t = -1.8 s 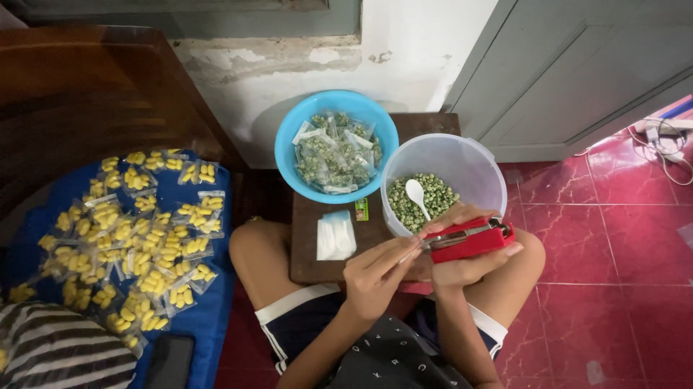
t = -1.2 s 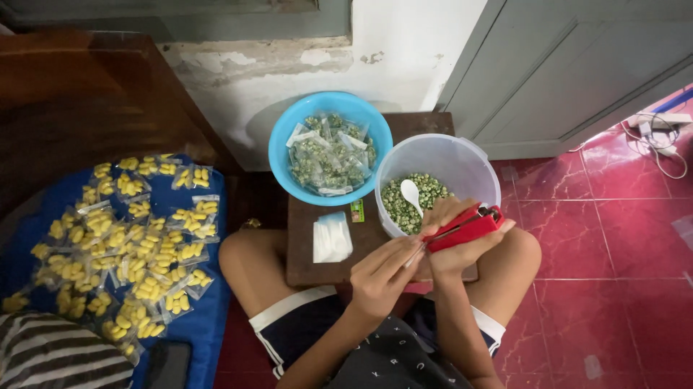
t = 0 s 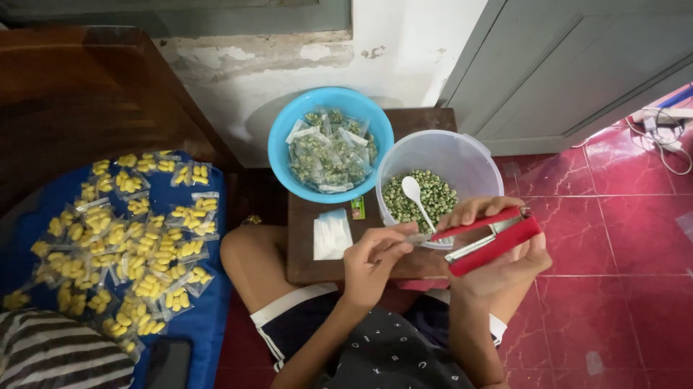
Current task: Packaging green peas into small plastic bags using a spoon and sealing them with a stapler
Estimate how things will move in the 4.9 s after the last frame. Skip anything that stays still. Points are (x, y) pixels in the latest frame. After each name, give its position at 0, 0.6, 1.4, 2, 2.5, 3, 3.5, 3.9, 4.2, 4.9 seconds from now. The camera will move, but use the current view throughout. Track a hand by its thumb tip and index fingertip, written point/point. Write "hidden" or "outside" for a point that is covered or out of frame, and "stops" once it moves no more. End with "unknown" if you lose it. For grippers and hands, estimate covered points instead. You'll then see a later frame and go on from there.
red stapler: (489, 239) (478, 251) (475, 265) (474, 259) (460, 251) (443, 250) (402, 274) (370, 255) (366, 255) (370, 251)
small clear plastic bag of peas: (417, 239) (420, 252) (418, 264) hidden hidden (394, 261) (337, 224) (337, 230) (340, 229) (345, 230)
left hand: (412, 243)/(406, 238) (430, 250)/(426, 248) (434, 268)/(427, 266) (440, 275)/(428, 266) (421, 272)/(417, 255) (400, 263)/(399, 252) (343, 232)/(336, 222) (344, 235)/(337, 228) (348, 234)/(340, 225) (350, 236)/(344, 225)
right hand: (548, 235)/(491, 213) (541, 268)/(480, 235) (543, 284)/(477, 252) (532, 262)/(463, 256) (511, 251)/(444, 248) (492, 245)/(430, 239) (413, 272)/(392, 260) (363, 260)/(367, 241) (359, 262)/(364, 240) (352, 268)/(353, 257)

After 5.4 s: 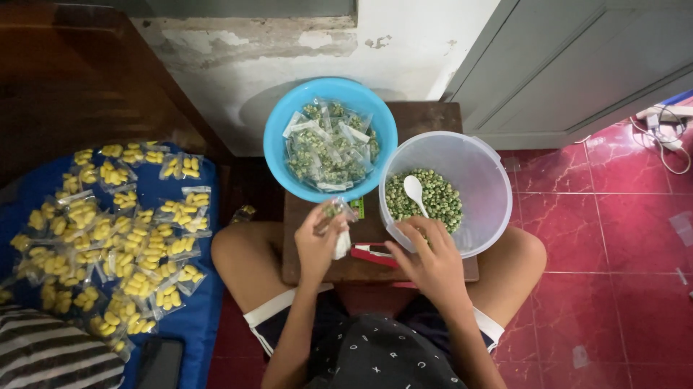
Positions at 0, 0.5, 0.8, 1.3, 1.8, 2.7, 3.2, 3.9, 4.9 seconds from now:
small clear plastic bag of peas: (337, 213) (316, 171) (318, 171) hidden hidden hidden hidden hidden hidden
small clear plastic bag: hidden hidden hidden hidden (332, 225) (397, 254) (411, 256) (394, 246) (403, 262)
left hand: (344, 216)/(333, 202) (320, 176)/(306, 158) (307, 182)/(305, 175) (345, 236)/(342, 224) (342, 227)/(341, 231) (398, 273)/(401, 267) (396, 261)/(392, 250) (380, 247)/(386, 248) (387, 262)/(389, 245)
right hand: (388, 243)/(396, 228) (392, 237)/(394, 224) (393, 237)/(395, 224) (392, 236)/(395, 223) (394, 236)/(396, 224) (404, 248)/(408, 236) (417, 233)/(431, 228) (425, 244)/(423, 243) (419, 273)/(417, 253)

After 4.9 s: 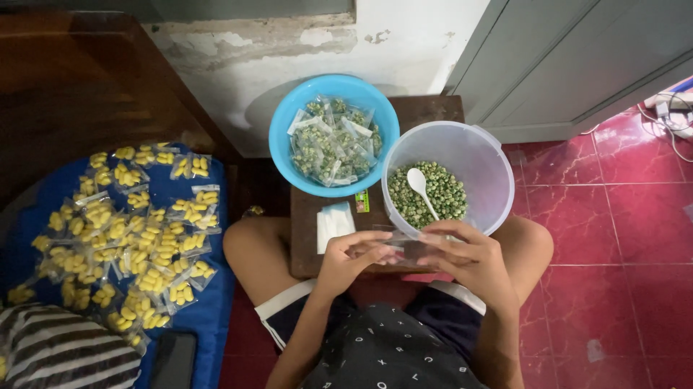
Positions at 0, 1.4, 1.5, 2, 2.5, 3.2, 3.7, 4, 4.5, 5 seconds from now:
small clear plastic bag: (405, 250) (410, 250) (410, 250) (407, 249) (410, 249) (406, 265) (400, 260) (400, 260) (411, 259) (403, 254)
left hand: (389, 251)/(391, 234) (393, 251)/(386, 220) (392, 249)/(385, 218) (386, 244)/(392, 232) (390, 246)/(388, 222) (390, 276)/(400, 242) (403, 283)/(407, 248) (403, 280)/(407, 246) (397, 270)/(400, 248) (388, 258)/(390, 239)
right hand: (421, 260)/(418, 240) (432, 254)/(426, 242) (431, 254)/(427, 243) (422, 257)/(421, 249) (425, 253)/(425, 246) (418, 271)/(417, 254) (419, 260)/(409, 261) (412, 271)/(411, 252) (422, 267)/(420, 247) (412, 263)/(412, 242)

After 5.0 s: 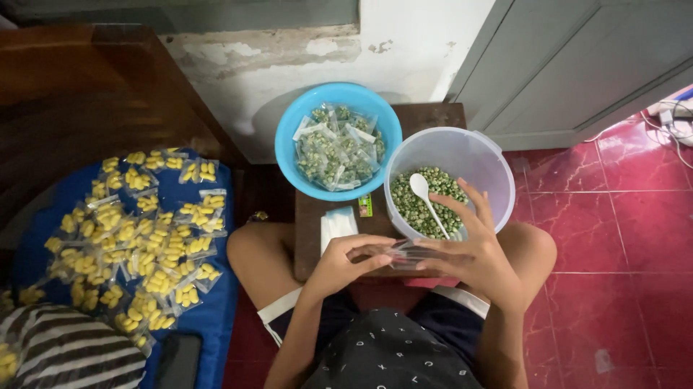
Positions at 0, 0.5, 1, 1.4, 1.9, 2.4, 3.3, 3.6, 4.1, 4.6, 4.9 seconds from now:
small clear plastic bag: (406, 256) (400, 260) (408, 258) (404, 248) (385, 248) (385, 239) (370, 231) (370, 232) (367, 235) (381, 225) (380, 224)
white plastic spoon: (421, 189) (421, 189) (421, 189) (421, 189) (421, 189) (425, 188) (421, 178) (415, 178) (423, 173) (448, 194) (437, 211)
left hand: (391, 260)/(394, 242) (388, 257)/(386, 251) (397, 254)/(397, 253) (393, 255)/(393, 244) (364, 246)/(374, 228) (364, 241)/(371, 225) (351, 234)/(357, 219) (352, 235)/(357, 219) (350, 240)/(352, 223) (369, 233)/(373, 219) (376, 233)/(377, 218)
right hand: (415, 265)/(415, 244) (406, 269)/(407, 249) (417, 263)/(416, 250) (419, 254)/(415, 234) (441, 191)/(441, 185) (428, 204)/(445, 206) (443, 182)/(448, 189) (438, 182)/(442, 188) (445, 177)/(446, 183) (484, 205)/(467, 185) (480, 217)/(453, 202)

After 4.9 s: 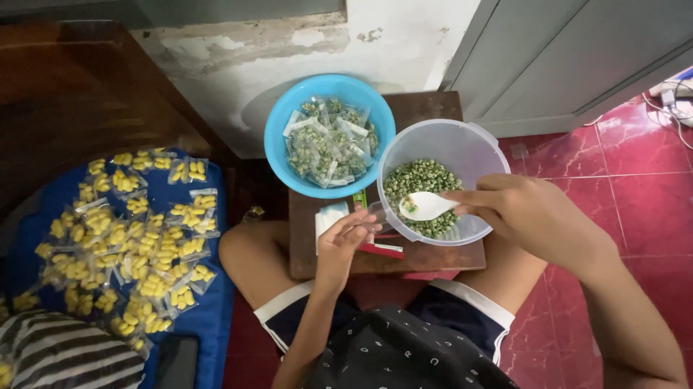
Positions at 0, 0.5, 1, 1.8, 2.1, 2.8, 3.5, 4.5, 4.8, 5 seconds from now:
small clear plastic bag: (370, 218) (374, 216) (348, 216) (370, 226) (369, 224) (367, 228) (369, 222) (358, 218) (374, 226) (377, 228)
white plastic spoon: (427, 205) (404, 189) (430, 174) (410, 171) (407, 171) (407, 166) (427, 171) (422, 215) (417, 215) (413, 219)
left hand: (366, 228)/(368, 212) (363, 227)/(373, 211) (339, 222)/(357, 211) (349, 233)/(357, 223) (347, 231)/(355, 222) (347, 236)/(356, 225) (351, 231)/(360, 220) (357, 234)/(374, 221) (362, 241)/(379, 224) (367, 240)/(380, 224)
right hand: (471, 210)/(444, 195) (458, 192)/(450, 193) (467, 180)/(463, 173) (430, 163)/(438, 173) (428, 165)/(437, 174) (429, 168)/(430, 170) (464, 186)/(454, 178) (481, 244)/(464, 212) (479, 239)/(456, 214) (475, 243)/(452, 218)

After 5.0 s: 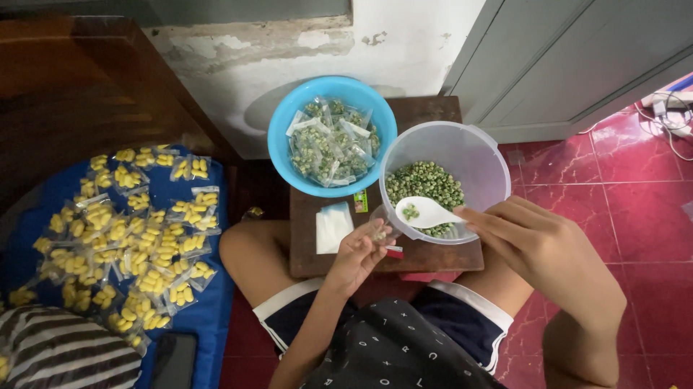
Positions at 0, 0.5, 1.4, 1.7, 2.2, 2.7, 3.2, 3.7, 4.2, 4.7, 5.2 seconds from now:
small clear plastic bag: (381, 227) (393, 230) (364, 222) (346, 219) (346, 218) (346, 219) (349, 220) (351, 220) stops
white plastic spoon: (422, 213) (416, 210) (436, 166) (427, 174) (423, 164) (415, 164) (416, 164) (419, 168) (413, 221) (440, 184) hidden
left hand: (371, 239)/(383, 223) (382, 243)/(393, 226) (351, 232)/(372, 220) (336, 230)/(356, 218) (333, 228)/(352, 215) (332, 229)/(351, 216) (335, 230)/(353, 216) (337, 231)/(354, 217) stops
right hand: (481, 240)/(459, 214) (481, 229)/(454, 217) (466, 174)/(463, 169) (452, 168)/(452, 170) (447, 163)/(448, 168) (434, 162)/(440, 169) (441, 167)/(437, 165) (438, 166)/(444, 170) (432, 211)/(430, 212) (462, 178)/(462, 184) (466, 180)/(463, 189)

